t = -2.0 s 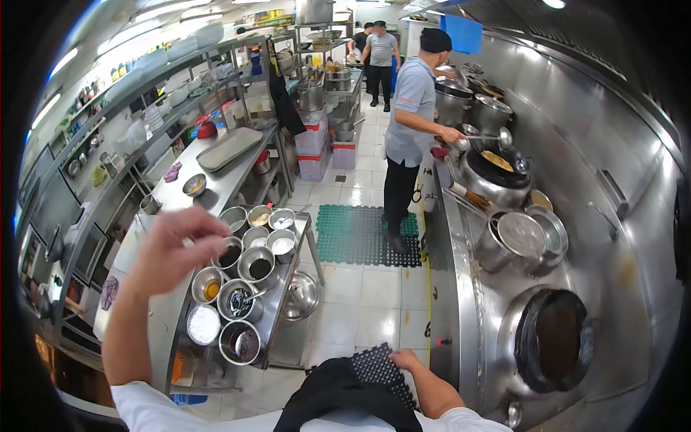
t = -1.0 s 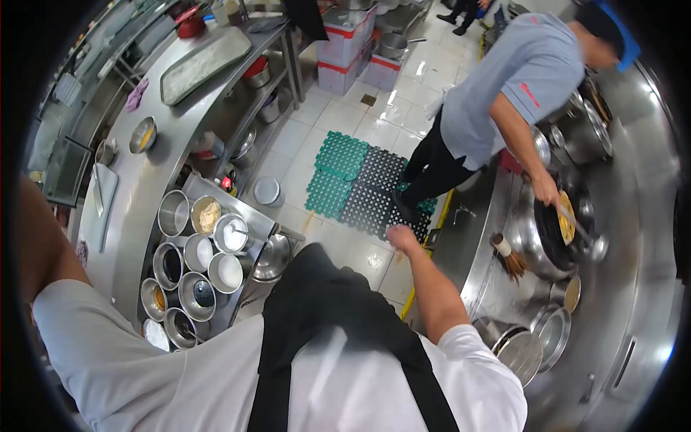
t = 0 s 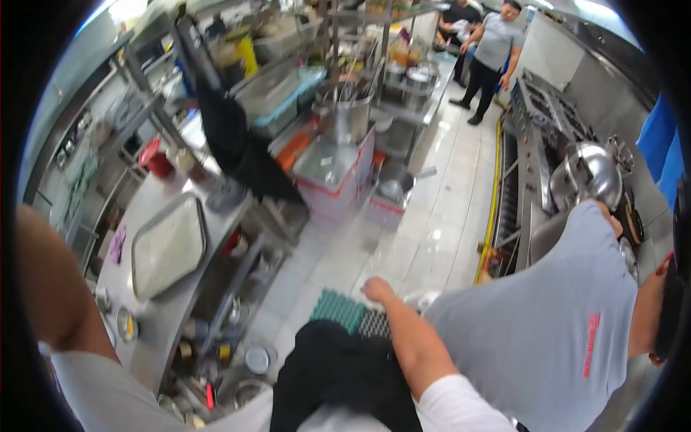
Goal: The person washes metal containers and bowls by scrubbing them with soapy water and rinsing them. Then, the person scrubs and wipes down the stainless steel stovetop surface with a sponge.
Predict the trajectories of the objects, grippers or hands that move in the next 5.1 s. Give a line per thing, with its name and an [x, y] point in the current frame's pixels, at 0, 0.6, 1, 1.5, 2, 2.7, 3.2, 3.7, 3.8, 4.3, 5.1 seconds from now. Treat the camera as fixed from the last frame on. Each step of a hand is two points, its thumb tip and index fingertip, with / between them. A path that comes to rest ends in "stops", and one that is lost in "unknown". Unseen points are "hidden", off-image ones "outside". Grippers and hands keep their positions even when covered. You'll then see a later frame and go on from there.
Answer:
left hand: [176, 78]/[202, 37] outside [442, 20]/[441, 19] [446, 70]/[447, 70] [464, 80]/[462, 81] [469, 70]/[469, 72] [465, 78]/[463, 79] [475, 66]/[473, 66] [478, 62]/[476, 63] [471, 51]/[468, 52] [468, 39]/[467, 39]
right hand: [359, 289]/[365, 289] [405, 238]/[407, 243] [416, 207]/[420, 213] [469, 216]/[471, 222] [492, 182]/[493, 188] [505, 157]/[506, 160] [505, 146]/[505, 148] [511, 118]/[511, 120] [512, 128]/[512, 129] [498, 89]/[498, 91] [498, 85]/[498, 86]

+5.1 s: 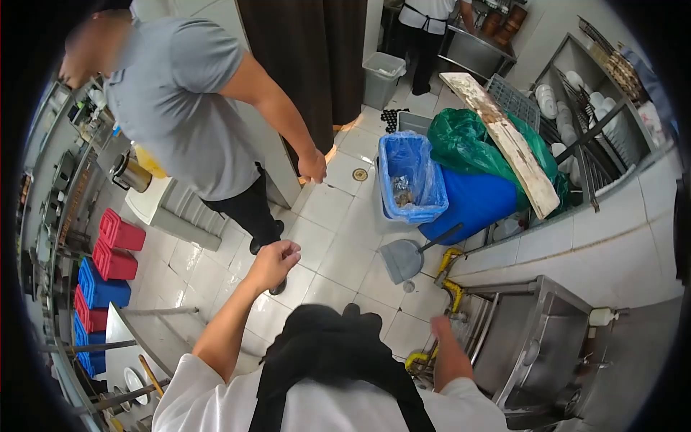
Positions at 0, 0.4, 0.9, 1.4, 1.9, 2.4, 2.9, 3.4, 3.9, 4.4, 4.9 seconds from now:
left hand: [297, 258]/[295, 252] [349, 165]/[348, 164] [339, 126]/[335, 129] [327, 94]/[328, 95] [382, 22]/[382, 23] outside outside outside outside [395, 5]/outside [422, 41]/[421, 42]
right hand: [429, 324]/[429, 326] [406, 216]/[407, 215] [432, 206]/[433, 209] [396, 90]/[397, 92] [405, 114]/[402, 118] [415, 59]/[416, 63] [441, 96]/[438, 99] [476, 44]/[475, 43] outside outside outside

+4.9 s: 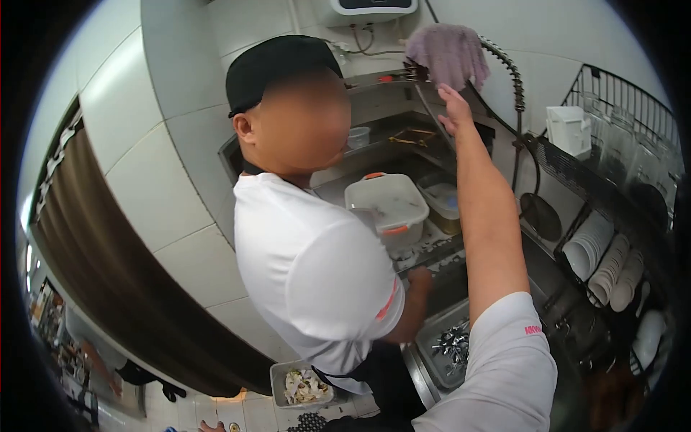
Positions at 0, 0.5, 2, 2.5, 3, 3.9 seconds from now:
purple cloth: [448, 54] [433, 48] [347, 430] [271, 400] [176, 401] [140, 403]
left hand: [221, 423]/[202, 423] outside [216, 425]/[207, 421] outside outside [132, 406]/[135, 407]
right hand: [440, 90]/[441, 87] [466, 14]/[467, 6] [379, 409]/[380, 419] [266, 387]/[269, 392] [166, 388]/[170, 389] [135, 395]/[137, 398]

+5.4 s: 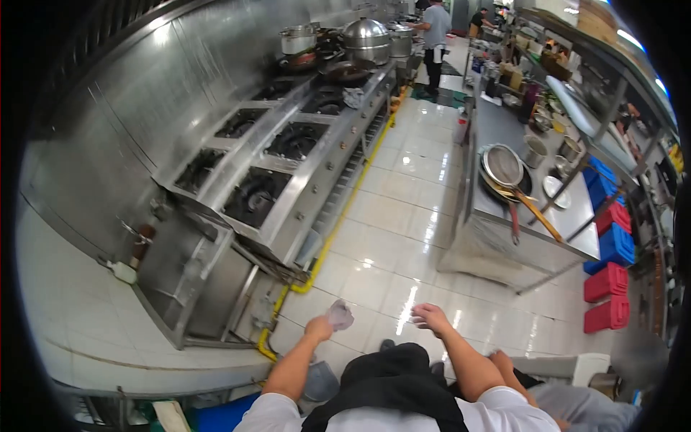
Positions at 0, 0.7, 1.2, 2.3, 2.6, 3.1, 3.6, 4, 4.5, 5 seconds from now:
purple cloth: [339, 315] [311, 289] [339, 198] [396, 117] [407, 103] [416, 82] [435, 75] [451, 64] [452, 61] [459, 56]
left hand: [331, 326]/[326, 326] [304, 291]/[304, 289] [334, 200]/[330, 205] [395, 114]/[396, 117] [406, 101]/[403, 103] [413, 80]/[413, 82] [433, 73]/[434, 74] [450, 62]/[448, 65] [454, 60]/[453, 63] [457, 54]/[455, 55]
right hand: [415, 310]/[412, 312] [443, 265]/[442, 269] [425, 161]/[427, 167] [452, 107]/[451, 109] [456, 98]/[455, 101] [452, 76]/[451, 79] [460, 86]/[460, 88] [468, 76]/[468, 79] [472, 69]/[472, 72] [479, 68]/[479, 69]

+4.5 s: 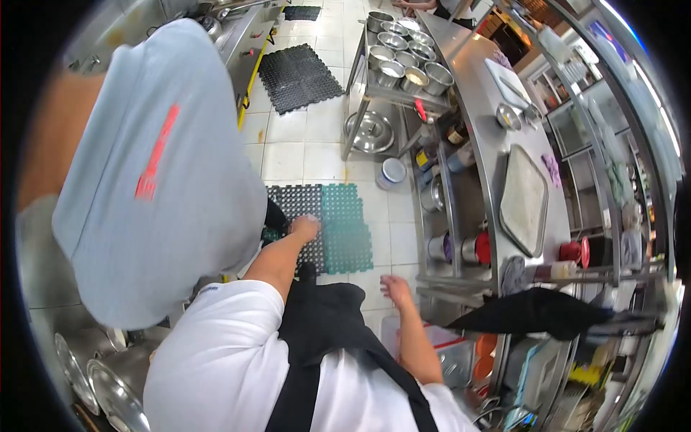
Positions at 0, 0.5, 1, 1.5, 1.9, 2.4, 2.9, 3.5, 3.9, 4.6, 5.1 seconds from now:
purple cloth: [312, 221] [332, 166] [289, 85] [293, 30] [294, 11] outside outside outside outside outside outside
left hand: [318, 223]/[316, 227] [328, 151]/[319, 152] [294, 68]/[295, 69] [292, 15]/[292, 19] outside outside outside outside outside outside outside
right hand: [383, 279]/[380, 280] [406, 217]/[402, 220] [388, 55]/[383, 56] [388, 20]/[386, 22] outside outside outside outside outside outside outside

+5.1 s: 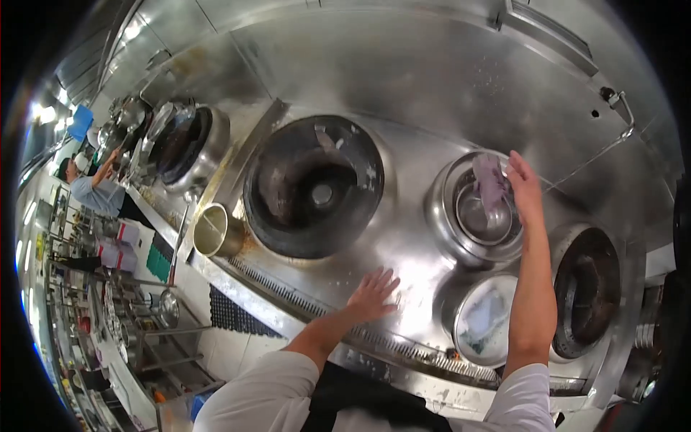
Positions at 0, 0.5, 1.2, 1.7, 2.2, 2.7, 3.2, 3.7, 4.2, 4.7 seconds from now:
purple cloth: [489, 181] [479, 199] stops
small steel pot: [216, 230] [216, 230] [215, 232] [223, 253] [348, 302] [375, 295] [373, 298] [399, 307] [383, 305] [376, 310]
metal spoon: [213, 226] [213, 226] [213, 226] [226, 246] [383, 290] [490, 222] [494, 222] [501, 232] hidden hidden
blue-green scouring sponge: [483, 315] [483, 315] [483, 315] [483, 315] [483, 315] [483, 315] [483, 315] [486, 307] [460, 320] [389, 287]
left hand: [395, 307]/[397, 279] [379, 294]/[378, 275] [205, 245]/[203, 245] [199, 264]/[196, 260] [318, 297]/[312, 292] [345, 292]/[342, 287] [359, 337]/[362, 329] [391, 296]/[380, 299] [374, 290]/[372, 293] [366, 294]/[364, 297]
right hand: [509, 169]/[509, 158] [466, 270]/[463, 256] [364, 344]/[368, 340] [267, 310]/[261, 297] [359, 315]/[362, 311] [483, 250]/[485, 246] [504, 241]/[509, 233] [467, 320]/[475, 306] [479, 324]/[480, 298] [398, 287]/[409, 272]

